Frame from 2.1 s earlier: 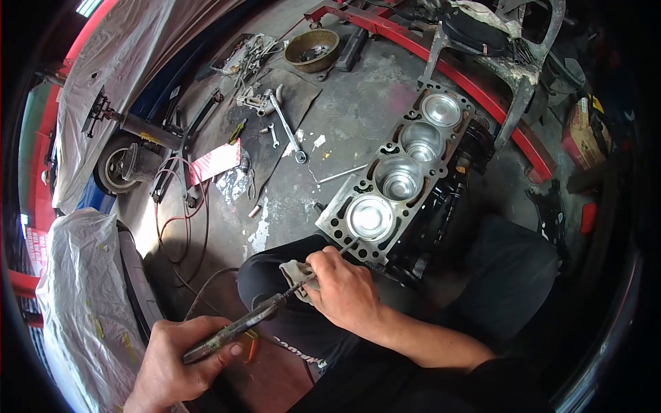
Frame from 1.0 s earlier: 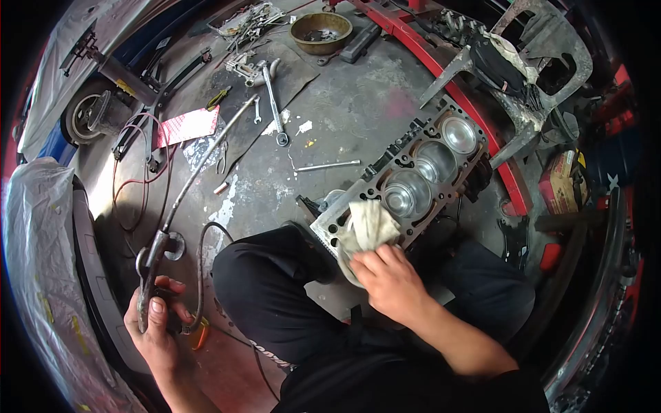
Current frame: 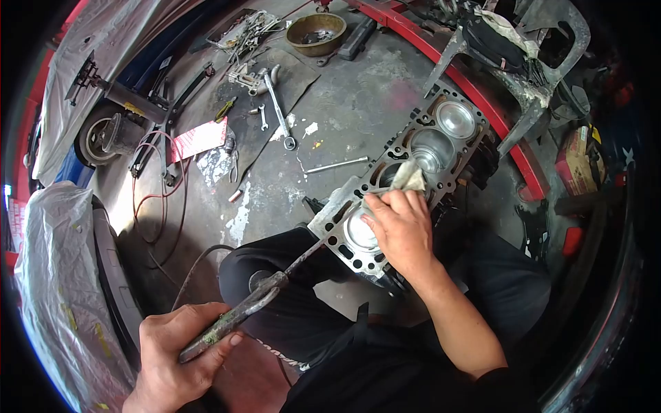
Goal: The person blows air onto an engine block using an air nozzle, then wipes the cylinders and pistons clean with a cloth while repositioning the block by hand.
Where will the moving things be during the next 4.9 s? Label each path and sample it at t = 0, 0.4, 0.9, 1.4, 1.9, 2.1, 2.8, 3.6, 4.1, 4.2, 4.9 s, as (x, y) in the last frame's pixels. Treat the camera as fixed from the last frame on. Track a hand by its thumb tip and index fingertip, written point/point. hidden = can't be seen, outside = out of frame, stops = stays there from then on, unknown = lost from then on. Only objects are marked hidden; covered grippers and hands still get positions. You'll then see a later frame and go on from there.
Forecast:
long-nozzle air blow gun: (263, 292) (253, 293) (214, 318) (141, 291) (144, 272) (150, 273) (257, 332) (293, 333) (292, 308) (284, 305) (209, 273)
dirty beige cloth: (406, 181) (387, 171) (378, 171) (402, 216) (389, 228) (389, 184) (334, 298) (356, 269) (355, 257) (349, 254) (369, 320)
left hand: (242, 334)/(225, 314) (230, 336)/(208, 323) (188, 364)/(182, 345) (136, 334)/(144, 319) (141, 318)/(150, 301) (149, 315)/(158, 300) (235, 370)/(215, 350) (265, 370)/(251, 356) (269, 348)/(256, 335) (265, 344)/(250, 331) (219, 290)/(213, 282)
right hand: (368, 218)/(370, 198) (359, 217)/(351, 208) (364, 221)/(358, 203) (401, 240)/(394, 226) (400, 258)/(393, 248) (400, 234)/(388, 216) (336, 294)/(345, 263) (360, 267)/(370, 247) (360, 244)/(370, 223) (354, 238)/(362, 216) (378, 326)/(375, 323)

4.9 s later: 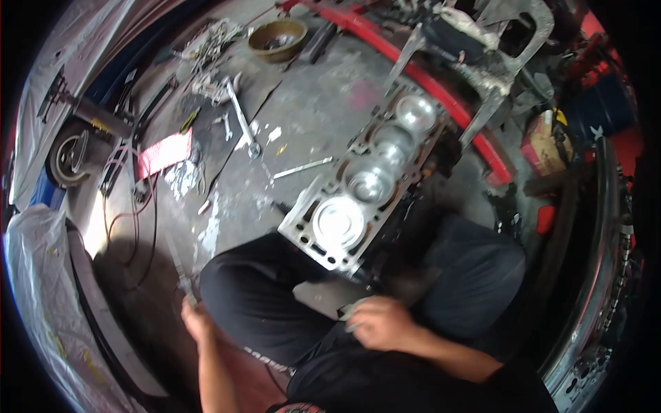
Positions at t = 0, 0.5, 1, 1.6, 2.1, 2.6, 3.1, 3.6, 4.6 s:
dirty beige cloth: (351, 314) (358, 312) (356, 299) hidden hidden hidden hidden (335, 301) (332, 247)
left hand: (199, 303)/(191, 296) (162, 246)/(170, 246) (277, 216)/(294, 215) (303, 234)/(304, 230) (282, 217)/(294, 214) (283, 248)/(293, 239) (289, 221)/(294, 215) (312, 266)/(306, 261) (333, 238)/(324, 237)
right hand: (361, 319)/(357, 316) (361, 283)/(349, 293) (361, 283)/(352, 288) (344, 286)/(349, 290) (349, 297)/(353, 288) (331, 302)/(332, 303) (349, 298)/(350, 294) (339, 302)/(338, 298) (341, 297)/(332, 285)

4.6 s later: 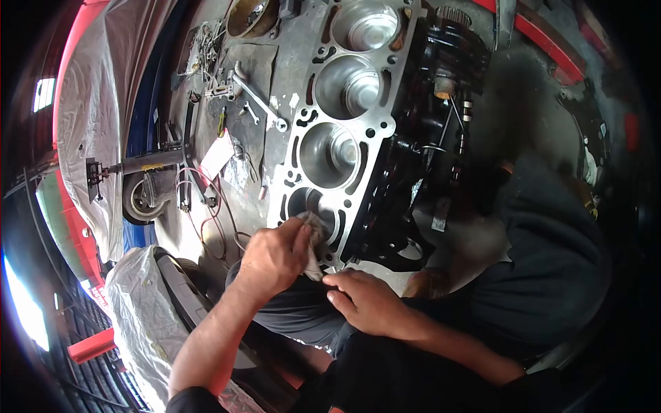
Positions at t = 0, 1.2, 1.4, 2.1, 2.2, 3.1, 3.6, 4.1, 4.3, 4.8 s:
dirty beige cloth: (312, 243) (286, 176) (318, 192) (288, 181) (316, 201) (299, 200) (310, 267) (222, 264) (185, 130) (332, 39)
left hand: (309, 235)/(304, 232) (268, 200)/(272, 195) (270, 203)/(275, 199) (271, 206)/(276, 202) (268, 202)/(273, 198) (273, 203)/(278, 200) (266, 225)/(251, 214) (214, 245)/(224, 229) (158, 114)/(188, 103) (350, 25)/(328, 16)
right hand: (331, 297)/(328, 279) (301, 192)/(290, 184) (320, 203)/(324, 187) (315, 210)/(299, 202) (328, 221)/(323, 203) (291, 223)/(302, 199) (334, 301)/(322, 281) (275, 297)/(269, 252) (315, 237)/(321, 202) (326, 205)/(326, 162)

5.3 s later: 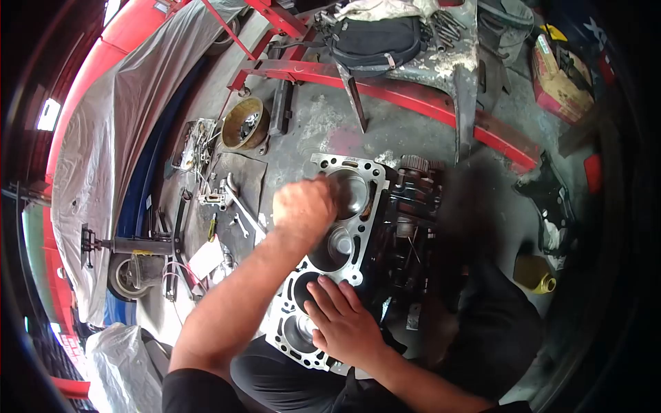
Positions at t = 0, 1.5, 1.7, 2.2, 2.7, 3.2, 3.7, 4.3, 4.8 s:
dirty beige cloth: (328, 192) (384, 148) (355, 185) (351, 193) (360, 185) (343, 198) (467, 201) (309, 221) (336, 242)
left hand: (331, 193)/(315, 196) (297, 316)/(274, 294) (299, 317)/(275, 295) (297, 316)/(276, 294) (296, 316)/(275, 295) (291, 316)/(272, 297) (278, 317)/(264, 300) (273, 325)/(264, 319) (272, 325)/(265, 319)
right hand: (315, 329)/(310, 304) (385, 152)/(380, 126) (346, 173)/(353, 167) (350, 198)/(349, 195) (382, 193)/(370, 183) (348, 201)/(356, 191) (463, 203)/(464, 191) (330, 236)/(319, 232) (317, 229)/(331, 227)

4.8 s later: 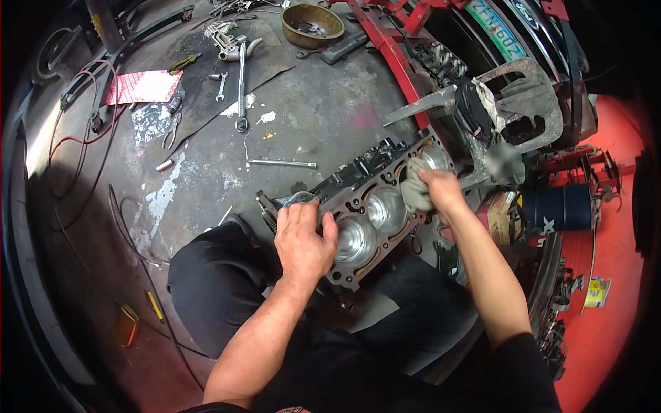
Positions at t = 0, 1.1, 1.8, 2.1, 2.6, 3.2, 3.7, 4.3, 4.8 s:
dirty beige cloth: (416, 187) (353, 292) (346, 231) (343, 249) (382, 337) (325, 245) (330, 240) (376, 239) (318, 249)
left hand: (325, 217)/(317, 204) (345, 317)/(353, 286) (358, 266)/(364, 240) (357, 268)/(344, 254) (371, 328)/(361, 322) (333, 245)/(328, 243) (339, 243)/(333, 242) (370, 237)/(365, 230) (342, 274)/(342, 265)
right hand: (420, 171)/(415, 175) (391, 336)/(353, 295) (416, 159)/(422, 161) (413, 164)/(418, 168) (412, 164)/(417, 167) (411, 168)/(416, 170) stops

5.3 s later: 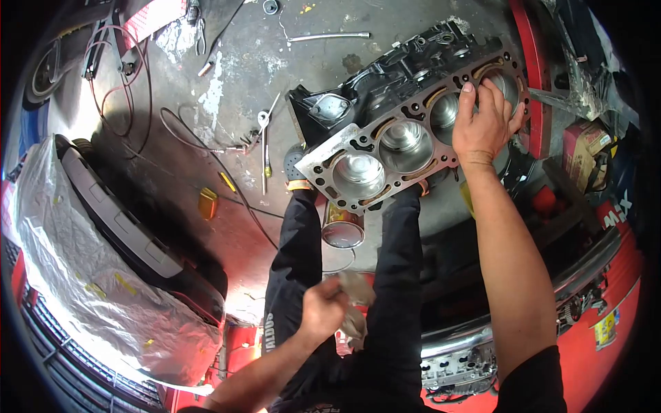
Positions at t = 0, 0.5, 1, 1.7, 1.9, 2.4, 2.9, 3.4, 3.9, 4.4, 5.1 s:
dirty beige cloth: (354, 305) (315, 206) (394, 166) (369, 185) (322, 207) (358, 259) (392, 142) (449, 103) (512, 56) (381, 85) (526, 58)
left hand: (342, 293)/(352, 278) (307, 214)/(311, 204) (371, 150)/(380, 133) (375, 140)/(384, 130) (293, 196)/(293, 194) (348, 273)/(373, 242) (381, 140)/(400, 119) (439, 100)/(458, 83) (505, 57)/(502, 46) (365, 81)/(353, 76) (345, 115)/(328, 99)
right hand: (463, 87)/(474, 87) (465, 86)/(476, 86) (471, 89)/(476, 87) (470, 87)/(481, 81) (423, 146)/(457, 112) (395, 240)/(344, 226) (533, 76)/(527, 77) (530, 78)/(521, 80) (531, 81)/(523, 81) (530, 78)/(524, 76) (520, 81)/(524, 68)

